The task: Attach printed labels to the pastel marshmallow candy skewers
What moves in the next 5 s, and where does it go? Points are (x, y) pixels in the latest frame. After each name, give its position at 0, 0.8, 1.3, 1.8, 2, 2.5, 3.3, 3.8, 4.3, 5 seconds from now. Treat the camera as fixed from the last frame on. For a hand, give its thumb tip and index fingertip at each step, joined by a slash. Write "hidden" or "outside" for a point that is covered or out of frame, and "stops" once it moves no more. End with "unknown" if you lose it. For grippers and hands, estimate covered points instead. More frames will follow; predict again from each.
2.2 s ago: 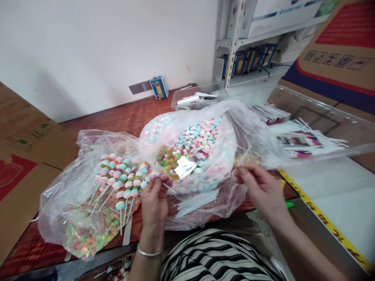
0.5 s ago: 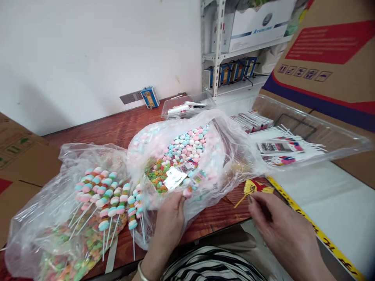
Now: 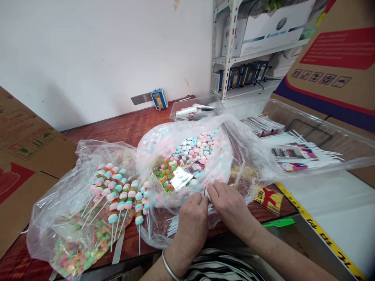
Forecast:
wrapped pastel marshmallow skewer: (207, 191) (208, 178) (201, 174) (193, 171) (192, 170) (192, 220) (193, 186) (162, 197) hidden hidden
clear printed candy wrapper: hidden hidden hidden hidden hidden hidden hidden hidden (176, 179) (181, 171)
gold twist tie: (229, 199) (201, 191) (200, 189) (195, 188) (194, 187) (200, 188) hidden hidden hidden hidden
left hand: (202, 202)/(208, 205) (199, 193)/(202, 189) (200, 188)/(201, 188) (196, 186)/(198, 188) (197, 187)/(198, 189) (187, 199)/(202, 204) (177, 193)/(184, 170) (150, 237)/(154, 207) unknown
right hand: (216, 192)/(211, 193) (205, 199)/(201, 196) (204, 188)/(201, 189) (201, 192)/(199, 191) (200, 193)/(196, 186) (202, 189)/(206, 194) (195, 205)/(199, 210) (158, 219)/(158, 222) (187, 187)/(186, 190) (195, 168)/(193, 165)

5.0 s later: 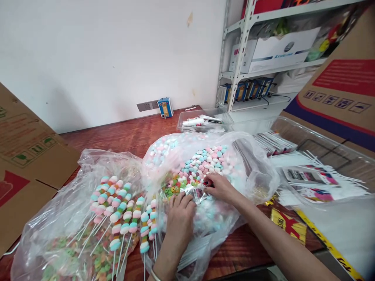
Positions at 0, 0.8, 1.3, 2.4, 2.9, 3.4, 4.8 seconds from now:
pastel marshmallow skewer: hidden hidden hidden hidden hidden (98, 203) (212, 209)
clear printed candy wrapper: (192, 190) (194, 183) (191, 197) (185, 208) (170, 214) outside (167, 203)
left hand: (192, 207)/(198, 205) (202, 194)/(205, 187) (192, 197)/(190, 194) (181, 202)/(178, 202) (164, 208)/(166, 209) outside (175, 196)/(174, 198)
right hand: (206, 187)/(204, 183) (207, 176)/(203, 180) (204, 200)/(205, 203) (197, 221)/(191, 213) (194, 219)/(190, 218) (88, 226)/(95, 232) (249, 229)/(242, 221)

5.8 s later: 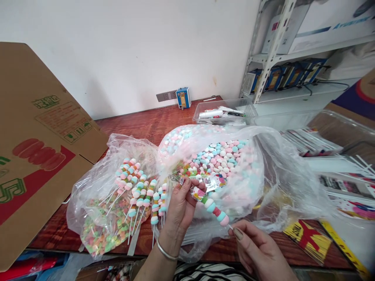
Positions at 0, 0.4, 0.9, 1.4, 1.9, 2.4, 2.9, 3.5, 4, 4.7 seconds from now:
pastel marshmallow skewer: (211, 207) (213, 207) (223, 206) (226, 206) (226, 204) (226, 204) (223, 204) (223, 202) (221, 203) (216, 197)
clear printed candy wrapper: (183, 183) (188, 185) (203, 183) (207, 180) (207, 179) (208, 178) (207, 176) (207, 177) (200, 178) (203, 181)
left hand: (190, 179)/(191, 181) (192, 174)/(194, 177) (209, 173)/(210, 178) (213, 175)/(215, 177) (215, 176)/(217, 180) (217, 175)/(220, 180) (208, 174)/(217, 181) (210, 177)/(221, 185) (206, 171)/(209, 177) (212, 176)/(215, 180)
right hand: (234, 228)/(229, 235) (234, 236)/(231, 237) (242, 233)/(239, 236) (244, 233)/(241, 240) (246, 227)/(239, 238) (244, 232)/(237, 229) (237, 225)/(232, 238) (237, 223)/(233, 233) (237, 225)/(233, 234) (236, 226)/(231, 232)

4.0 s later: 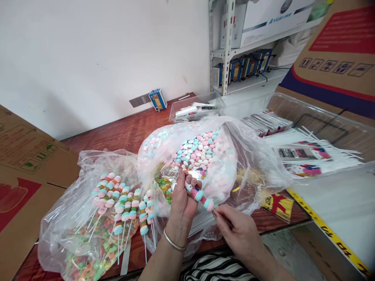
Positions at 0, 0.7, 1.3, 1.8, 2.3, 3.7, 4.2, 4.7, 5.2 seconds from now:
pastel marshmallow skewer: (199, 196) (194, 191) (194, 191) (195, 187) (195, 185) (194, 176) (194, 177) (192, 176) (185, 176)
clear printed candy wrapper: (178, 176) (181, 179) (181, 179) (186, 179) (191, 181) (192, 174) (193, 175) (191, 175) (184, 175)
left hand: (182, 169)/(185, 173) (187, 172)/(192, 175) (187, 169)/(188, 170) (188, 169)/(191, 170) (192, 170)/(197, 172) (205, 185)/(207, 184) (207, 190)/(211, 195) (201, 186)/(200, 185) (196, 188)/(195, 186)
right hand: (215, 212)/(215, 221) (215, 213)/(213, 220) (215, 212)/(214, 221) (216, 208)/(213, 214) (215, 209)/(209, 207) (211, 197)/(206, 201) (213, 197)/(208, 204) (210, 199)/(206, 204) (205, 200)/(204, 196)

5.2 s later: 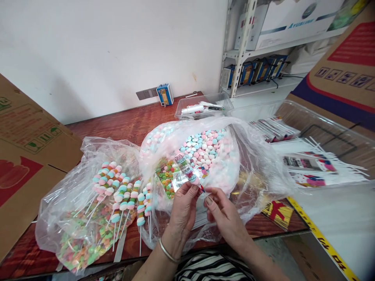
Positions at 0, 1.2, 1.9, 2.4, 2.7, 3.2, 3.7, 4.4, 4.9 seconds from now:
pastel marshmallow skewer: (188, 173) (190, 178) (226, 233) (215, 192) (219, 192) (235, 198) (230, 192) (219, 181) (213, 177)
clear printed candy wrapper: (187, 171) (189, 176) (225, 229) (214, 189) (219, 190) (237, 197) (232, 190) (219, 180) (213, 176)
gold twist tie: hidden hidden hidden hidden (256, 221) (220, 204) (217, 204) (212, 198) (208, 194)
left hand: (199, 185)/(197, 183) (202, 190)/(199, 188) (240, 255)/(242, 250) (222, 206)/(221, 205) (219, 206)/(218, 211) (214, 204)/(219, 204) (217, 202)/(219, 201) (213, 196)/(214, 196) (207, 192)/(211, 194)
right hand: (206, 198)/(205, 194) (205, 195)/(202, 198) (261, 215)/(260, 227) (250, 221)/(248, 223) (259, 226)/(258, 231) (222, 213)/(223, 219) (220, 206)/(220, 209) (216, 198)/(214, 201) (209, 197)/(210, 202)

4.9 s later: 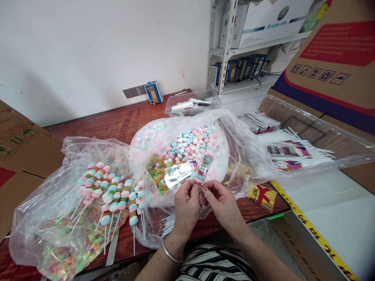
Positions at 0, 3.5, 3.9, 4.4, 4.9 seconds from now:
left hand: (199, 183)/(203, 185) (84, 236)/(87, 245) (91, 228)/(95, 224) unknown
right hand: (201, 187)/(202, 192) (156, 259)/(152, 264) (157, 253)/(157, 264) (171, 242)/(167, 253) (195, 162)/(191, 156)

